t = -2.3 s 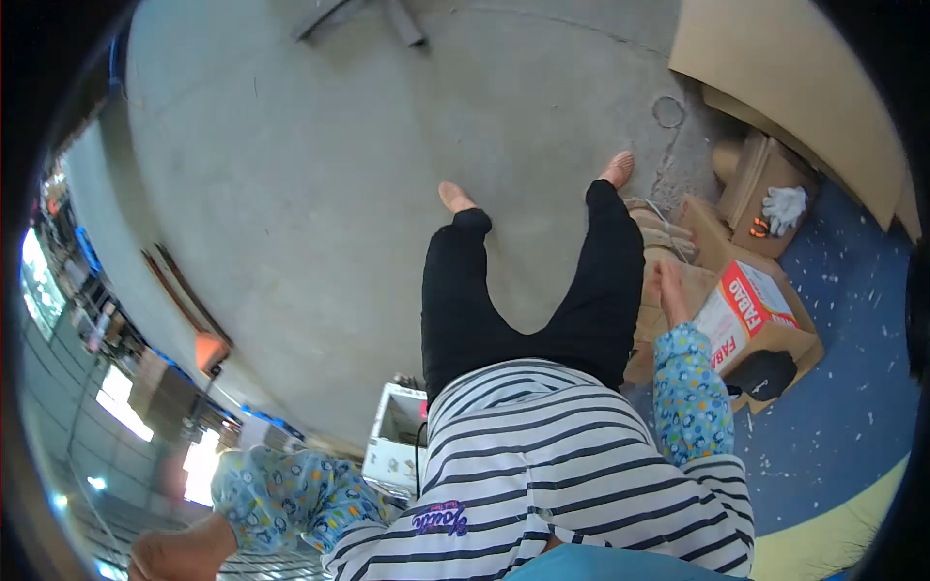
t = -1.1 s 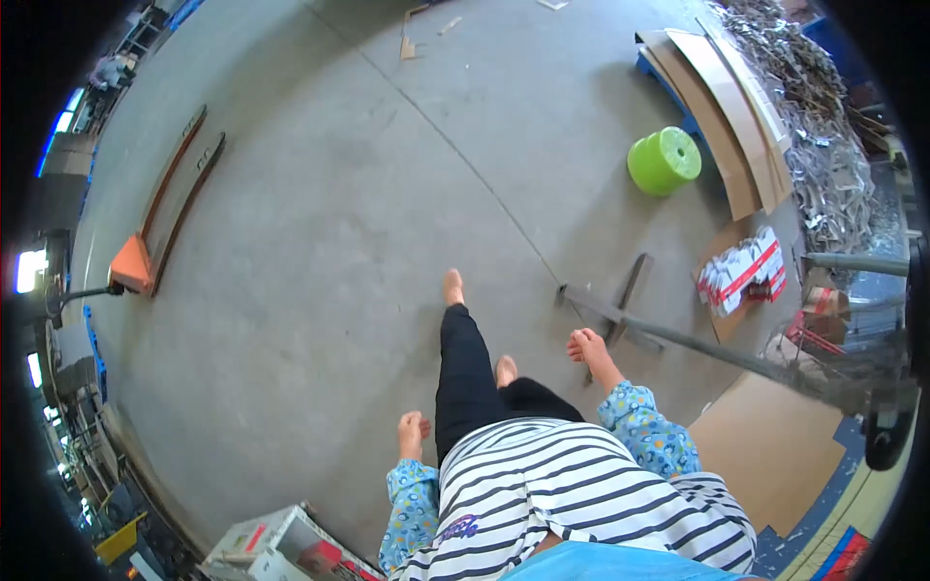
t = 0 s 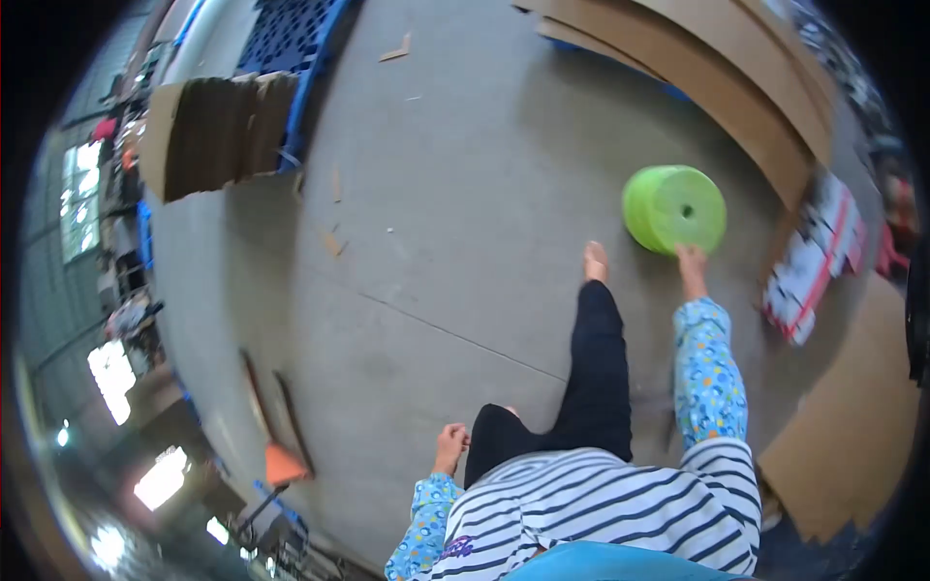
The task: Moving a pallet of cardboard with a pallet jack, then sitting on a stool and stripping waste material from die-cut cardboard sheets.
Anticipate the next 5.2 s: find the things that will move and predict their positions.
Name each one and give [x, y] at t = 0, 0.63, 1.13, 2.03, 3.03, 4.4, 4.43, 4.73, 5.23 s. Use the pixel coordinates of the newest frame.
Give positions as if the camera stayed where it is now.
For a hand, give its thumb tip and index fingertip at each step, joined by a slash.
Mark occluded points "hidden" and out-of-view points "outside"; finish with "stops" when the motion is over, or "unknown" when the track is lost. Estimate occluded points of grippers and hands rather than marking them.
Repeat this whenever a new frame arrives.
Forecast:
green plastic stool: [674, 209] [614, 209] [574, 173] [335, 6] [383, 44] [267, 9] stops
bundle of die-cut cardboard sheets: hidden hidden hidden hidden [146, 142] [157, 110] [159, 110] [183, 99] [209, 74]
left hand: [450, 437]/[451, 436] [418, 381]/[420, 382] [377, 306]/[382, 310] [330, 179]/[336, 184] [162, 140]/[176, 148] [179, 90]/[186, 94] [186, 82]/[193, 86] [227, 38]/[234, 37] [186, 108]/[202, 114]
right hand: [649, 253]/[662, 253] [627, 220]/[631, 225] [585, 178]/[593, 185] [360, 28]/[369, 23] [406, 54]/[404, 53] [199, 51]/[209, 60] [195, 52]/[204, 62] [209, 54]/[216, 59] outside/[274, 5]

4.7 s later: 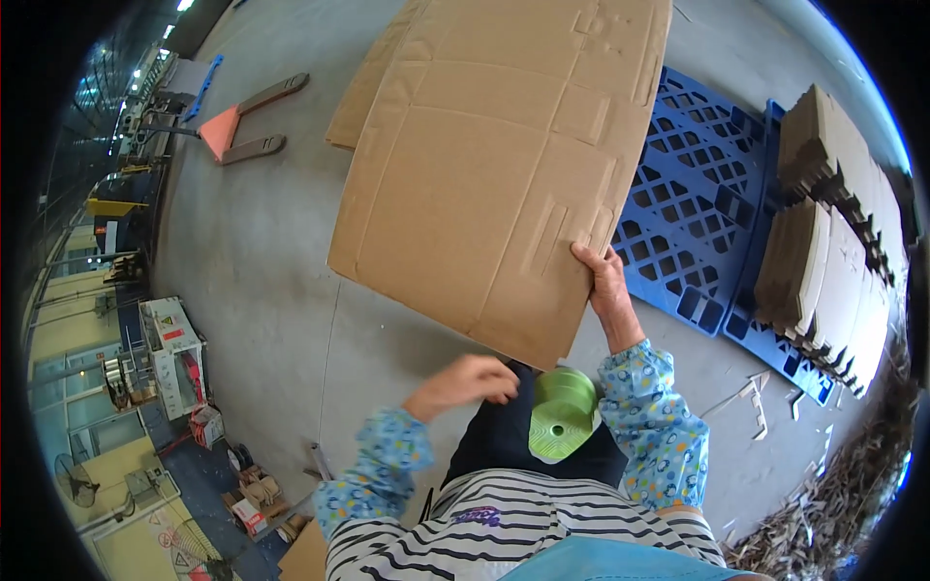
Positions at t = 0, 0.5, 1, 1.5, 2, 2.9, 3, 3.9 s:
green plastic stool: [561, 414] [561, 414] [561, 414] [564, 414] [565, 414] [588, 419] stops
bundle of die-cut cardboard sheets: [501, 167] [548, 221] [586, 218] [534, 382] [615, 336] [642, 350] [652, 366] [642, 343]
left hand: [510, 387]/[514, 389] [440, 239]/[444, 249] [470, 265]/[491, 253] [479, 459]/[474, 435] [546, 427]/[560, 398] [608, 335]/[621, 318] [610, 333]/[620, 318] [621, 356]/[633, 339]
right hand: [579, 246]/[580, 233] [676, 331]/[667, 321] [742, 341]/[750, 311] [694, 440]/[713, 422] [670, 386]/[682, 377] [691, 382]/[708, 380] [729, 410]/[737, 410] [725, 387]/[726, 383]

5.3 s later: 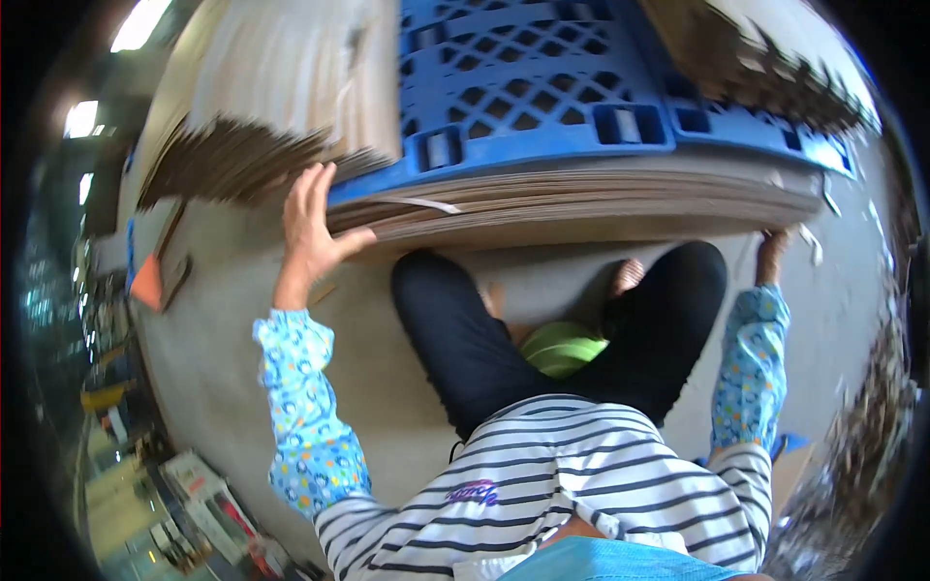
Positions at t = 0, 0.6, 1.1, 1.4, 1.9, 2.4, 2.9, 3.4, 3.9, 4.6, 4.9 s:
bundle of die-cut cardboard sheets: [545, 211] [625, 201] [617, 195] [602, 191] [600, 181] [582, 169] [574, 177] [551, 189] [535, 200] [534, 197] [499, 204]
bunch of cardboard waste strips: hidden hidden hidden hidden hidden [732, 176] [728, 157] [686, 195] [670, 192] [522, 247] [553, 291]
left hand: [376, 229]/[343, 164] [560, 214]/[549, 166] [595, 189]/[569, 149] [610, 175]/[585, 134] [607, 129]/[587, 89] [603, 125]/[583, 86] [579, 137]/[562, 92] [586, 156]/[560, 109] [501, 168]/[477, 124] [469, 149]/[467, 121] [460, 183]/[451, 156]
right hand: [799, 223]/[793, 214] [781, 214]/[762, 192] [783, 182]/[810, 147] [775, 178]/[783, 153] [776, 157]/[789, 154] [751, 219]/[768, 224] [736, 200]/[759, 177] [667, 218]/[693, 190] [652, 207]/[680, 196] [506, 397]/[515, 378] [586, 414]/[612, 384]

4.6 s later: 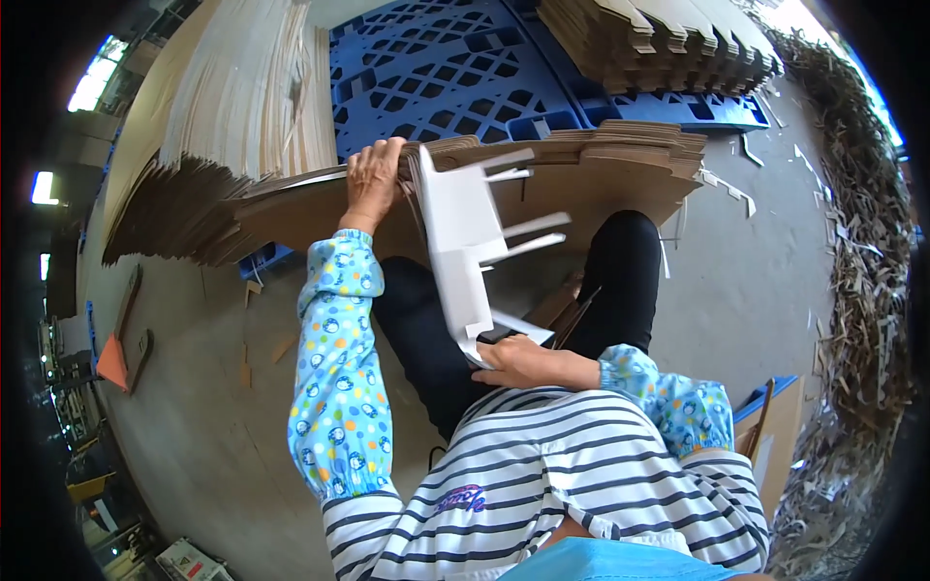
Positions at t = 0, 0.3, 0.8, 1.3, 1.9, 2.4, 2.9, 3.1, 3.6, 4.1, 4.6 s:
bundle of die-cut cardboard sheets: [465, 203] [436, 213] [461, 204] [501, 199] [507, 192] [511, 192] [476, 198] [476, 206] [467, 207] [461, 212] [435, 212]
bunch of cardboard waste strips: [462, 247] [497, 271] [496, 276] [496, 276] [496, 276] [496, 276] [496, 276] [468, 300] [499, 283] [457, 289] [378, 313]
left hand: [403, 172]/[399, 146] [399, 201]/[389, 176] [396, 198]/[389, 178] [384, 214]/[384, 186] [384, 211]/[381, 183] [382, 203]/[382, 175] [386, 205]/[388, 180] [373, 197]/[384, 182] [387, 202]/[393, 191] [327, 249]/[334, 245] [280, 398]/[277, 390]
right hand: [478, 385]/[482, 366] [558, 371]/[574, 345] [560, 170]/[562, 153] [577, 188]/[581, 172] [702, 157]/[703, 155] [661, 309]/[662, 310] [581, 207]/[588, 194] [531, 333]/[534, 327] [561, 191]/[558, 156] [570, 196]/[563, 168] [573, 192]/[567, 162]

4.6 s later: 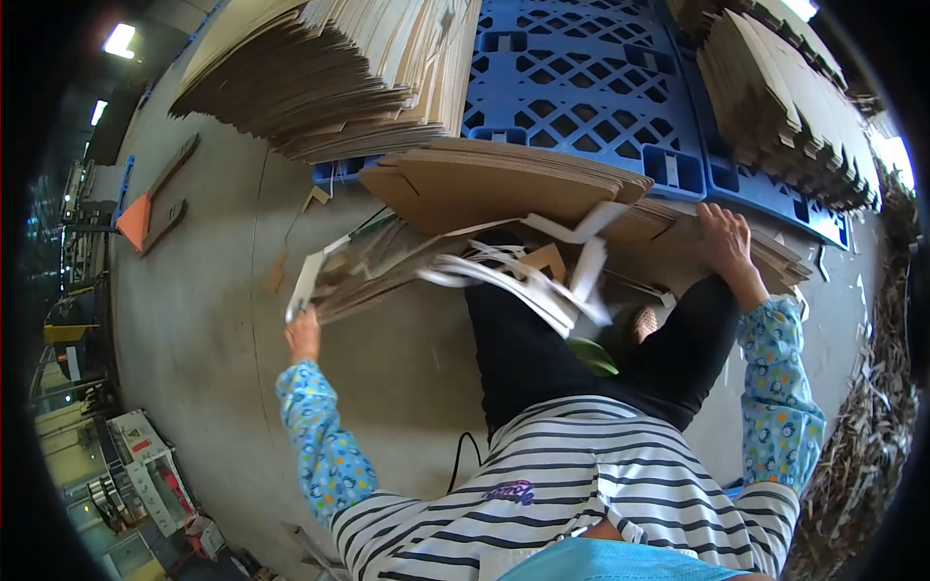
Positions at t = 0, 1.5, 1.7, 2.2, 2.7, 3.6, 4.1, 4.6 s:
bundle of die-cut cardboard sheets: [567, 200] [670, 158] [715, 155] [763, 104] [835, 179] [776, 119] [765, 149] [826, 205]
bunch of cardboard waste strips: [450, 269] [451, 236] [451, 236] [451, 236] outside [507, 255] [518, 280] [571, 248]
left hand: [317, 316]/[316, 305] [495, 169]/[513, 157] [508, 149]/[546, 128] outside outside [507, 234]/[554, 190] [437, 330]/[425, 307] [481, 313]/[479, 295]
right hand: [698, 244]/[707, 216] [808, 234]/[829, 205] [837, 264]/[858, 237] [885, 250]/[879, 219] unknown

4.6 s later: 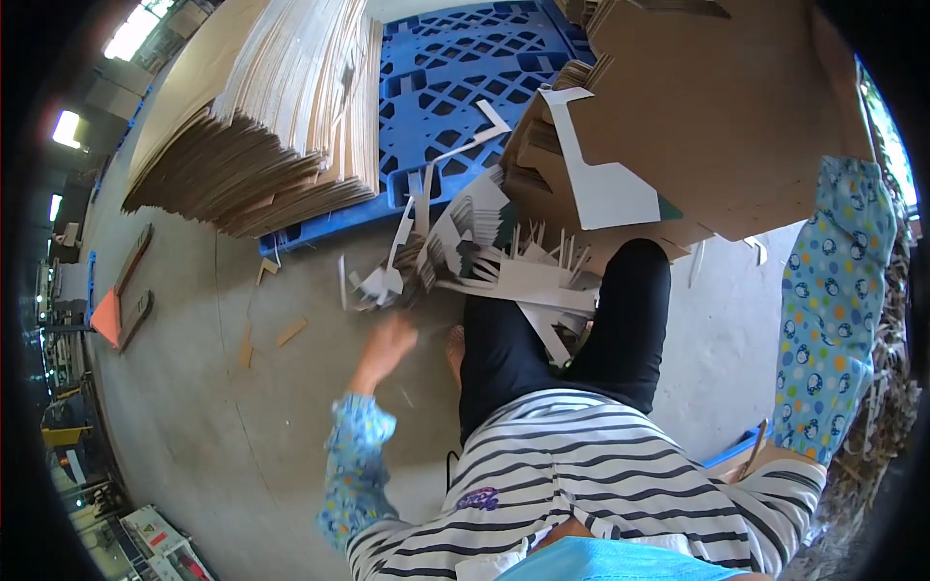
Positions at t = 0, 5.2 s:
bundle of die-cut cardboard sheets: [683, 123] [603, 112]
left hand: [414, 343]/[410, 328] [483, 172]/[474, 151]
right hand: outside [807, 93]/[821, 67]

